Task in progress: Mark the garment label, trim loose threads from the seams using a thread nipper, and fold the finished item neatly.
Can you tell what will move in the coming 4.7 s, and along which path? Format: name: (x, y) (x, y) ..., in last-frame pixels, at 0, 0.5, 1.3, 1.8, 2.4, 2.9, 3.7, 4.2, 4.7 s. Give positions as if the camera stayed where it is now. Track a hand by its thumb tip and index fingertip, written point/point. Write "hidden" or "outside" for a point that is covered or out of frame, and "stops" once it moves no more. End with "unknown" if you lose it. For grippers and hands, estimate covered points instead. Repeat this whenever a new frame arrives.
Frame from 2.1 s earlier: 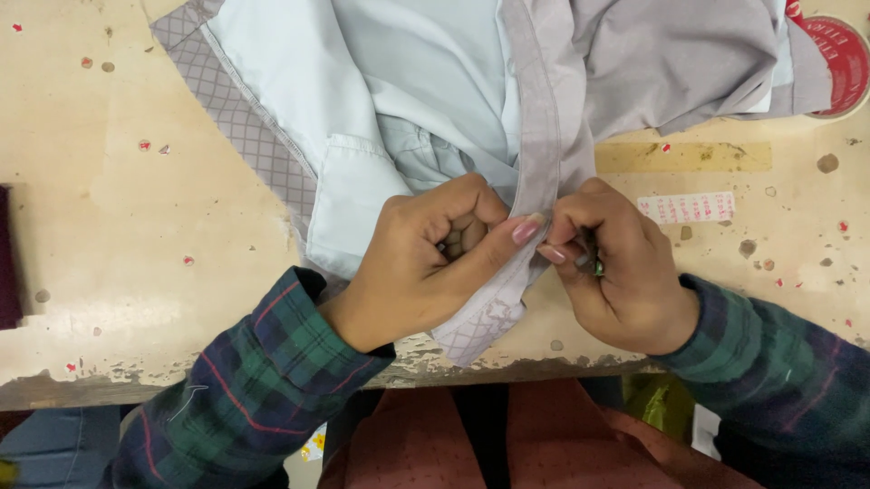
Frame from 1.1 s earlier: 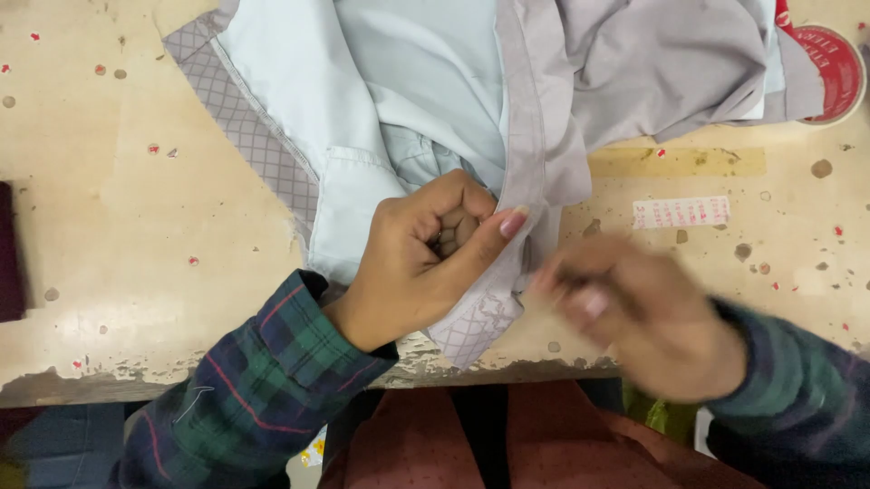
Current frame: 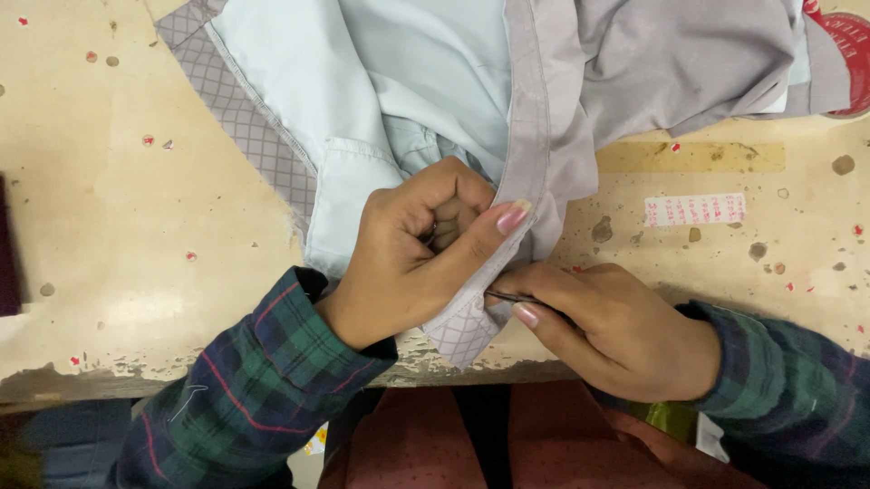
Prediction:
green and black thread nipper: (537, 303) (538, 302) (539, 300) (622, 257) (546, 298) (546, 297) (578, 276) (562, 280) (562, 280)
left hand: (516, 213)/(489, 238) (518, 216)/(486, 241) (519, 216)/(489, 241) (526, 222)/(498, 245) stops
right hand: (525, 313)/(492, 299) (524, 312)/(494, 298) (525, 310)/(495, 292) (640, 219)/(608, 229) (534, 306)/(504, 292) (534, 308)/(505, 289) (558, 291)/(529, 274) (551, 292)/(523, 266) (549, 292)/(523, 267)

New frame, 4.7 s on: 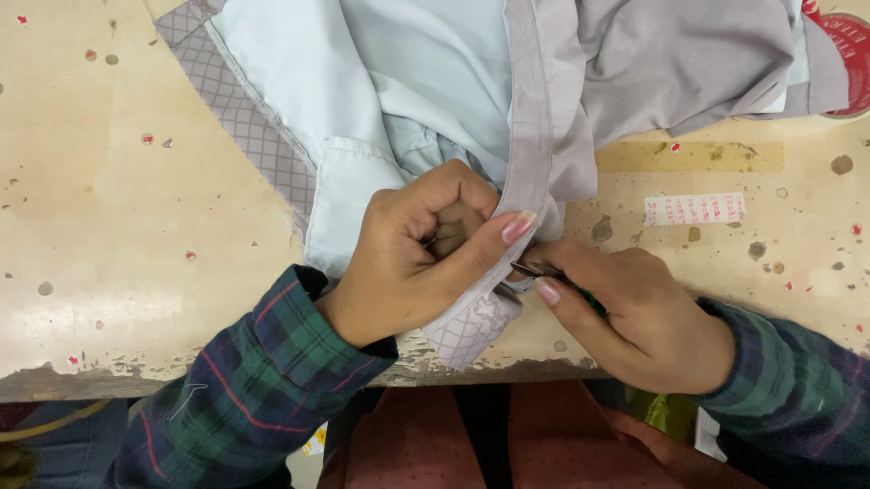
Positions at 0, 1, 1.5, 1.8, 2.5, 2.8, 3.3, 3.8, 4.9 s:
green and black thread nipper: (561, 280) (562, 278) (562, 278) (560, 280) (557, 285) (591, 279) (589, 278) (582, 248) (539, 284)
left hand: (521, 225)/(489, 244) (521, 224)/(492, 241) (522, 226)/(490, 243) (521, 224)/(493, 244) (517, 219)/(487, 238) (516, 217)/(502, 245) (529, 226)/(508, 251) (523, 220)/(499, 246) (508, 215)/(489, 241)
right hand: (548, 291)/(522, 266) (550, 288)/(522, 270) (549, 290)/(522, 269) (540, 307)/(520, 282) (547, 298)/(523, 284) (528, 282)/(532, 252) (537, 275)/(554, 280) (541, 248)/(551, 241) (545, 303)/(523, 282)

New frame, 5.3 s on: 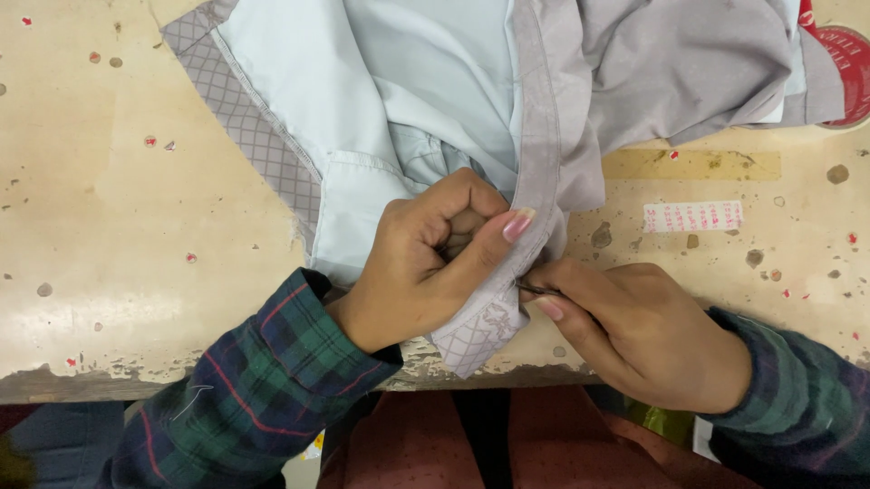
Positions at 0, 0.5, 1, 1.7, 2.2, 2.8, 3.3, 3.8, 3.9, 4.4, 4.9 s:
green and black thread nipper: (546, 291) (542, 290) (580, 276) (555, 294) (549, 291) (551, 290) (545, 283) (680, 226) (641, 270) (593, 297) (628, 275)
left hand: (518, 220)/(497, 246) (527, 229)/(498, 251) (540, 240)/(516, 255) (533, 233)/(505, 249) (533, 235)/(504, 251) (536, 235)/(509, 251) (534, 231)/(512, 247) (536, 234)/(511, 252) (532, 230)/(510, 252) (534, 233)/(509, 257) (536, 237)/(511, 258)
right hand: (552, 309)/(531, 290) (549, 308)/(530, 290) (575, 292)/(553, 277) (552, 305)/(541, 299) (547, 305)/(541, 299) (556, 303)/(535, 299) (561, 293)/(543, 288) (661, 240)/(642, 235) (591, 268)/(608, 238) (536, 295)/(544, 287) (573, 272)/(582, 249)

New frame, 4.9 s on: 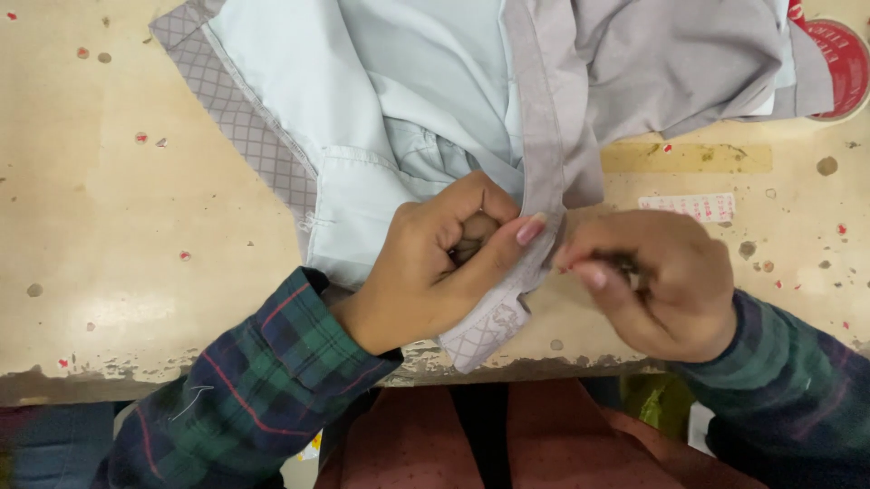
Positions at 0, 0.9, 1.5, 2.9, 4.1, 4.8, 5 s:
green and black thread nipper: (623, 266) (562, 412) (521, 318) (511, 316) (526, 309) (526, 299) (527, 299)
left hand: (531, 228)/(507, 250) (515, 205)/(497, 231) (520, 218)/(501, 233) (529, 228)/(505, 241) (522, 214)/(499, 229) stops
right hand: (568, 264)/(577, 241) (539, 426)/(529, 411) (520, 333)/(506, 336) (516, 325)/(512, 310) (524, 320)/(514, 326) (523, 312)/(512, 320) (524, 312)/(518, 323)

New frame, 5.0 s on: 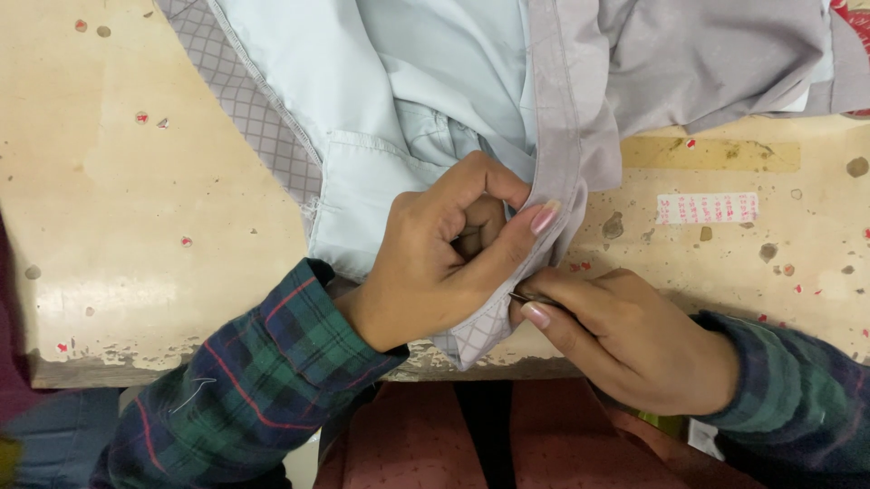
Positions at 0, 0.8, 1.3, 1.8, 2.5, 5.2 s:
grey garment with pale blue lining: (498, 109) (497, 109) (493, 111) (530, 108) (507, 176) (527, 163)
green and black thread nipper: (541, 302) (579, 318) (549, 302) (697, 198) outside outside
left hand: (546, 217)/(521, 227) (545, 215)/(530, 235) (546, 221)/(527, 235) (573, 234)/(573, 207) (161, 340)/(185, 295) (97, 180)/(90, 145)
right hand: (537, 315)/(530, 325) (524, 304)/(522, 296) (539, 294)/(539, 285) outside (684, 167)/(663, 131) outside

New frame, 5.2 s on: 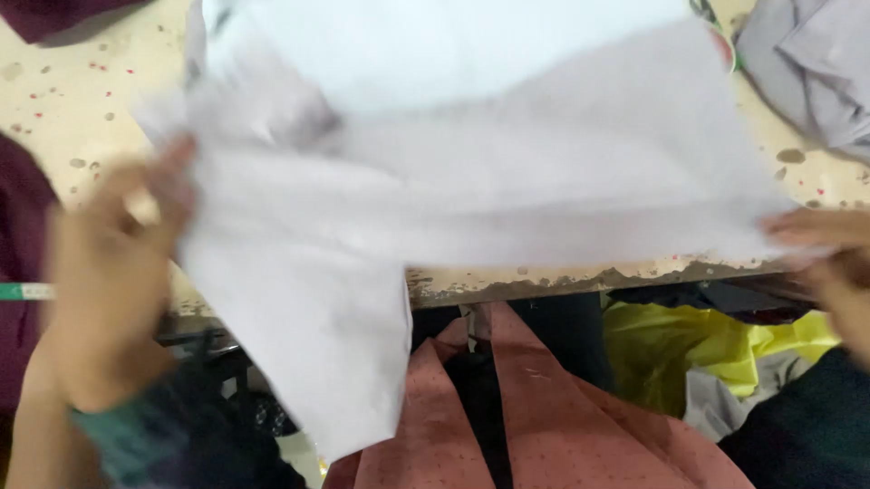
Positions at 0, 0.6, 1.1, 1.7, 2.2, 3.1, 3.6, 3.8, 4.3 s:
grey garment with pale blue lining: (442, 149) (477, 169) (478, 170) (489, 179) (488, 179) (498, 203) (476, 200) (490, 184) (524, 200)
left hand: (183, 175)/(178, 159) (393, 245)/(341, 180) (393, 231)/(348, 170) (372, 249)/(336, 187) unknown
right hand: (767, 266)/(755, 257) (665, 208)/(668, 174) (684, 214)/(686, 177) (667, 213)/(678, 162) (654, 209)/(670, 156) (598, 146)/(567, 134) (511, 78)/(526, 75) unknown

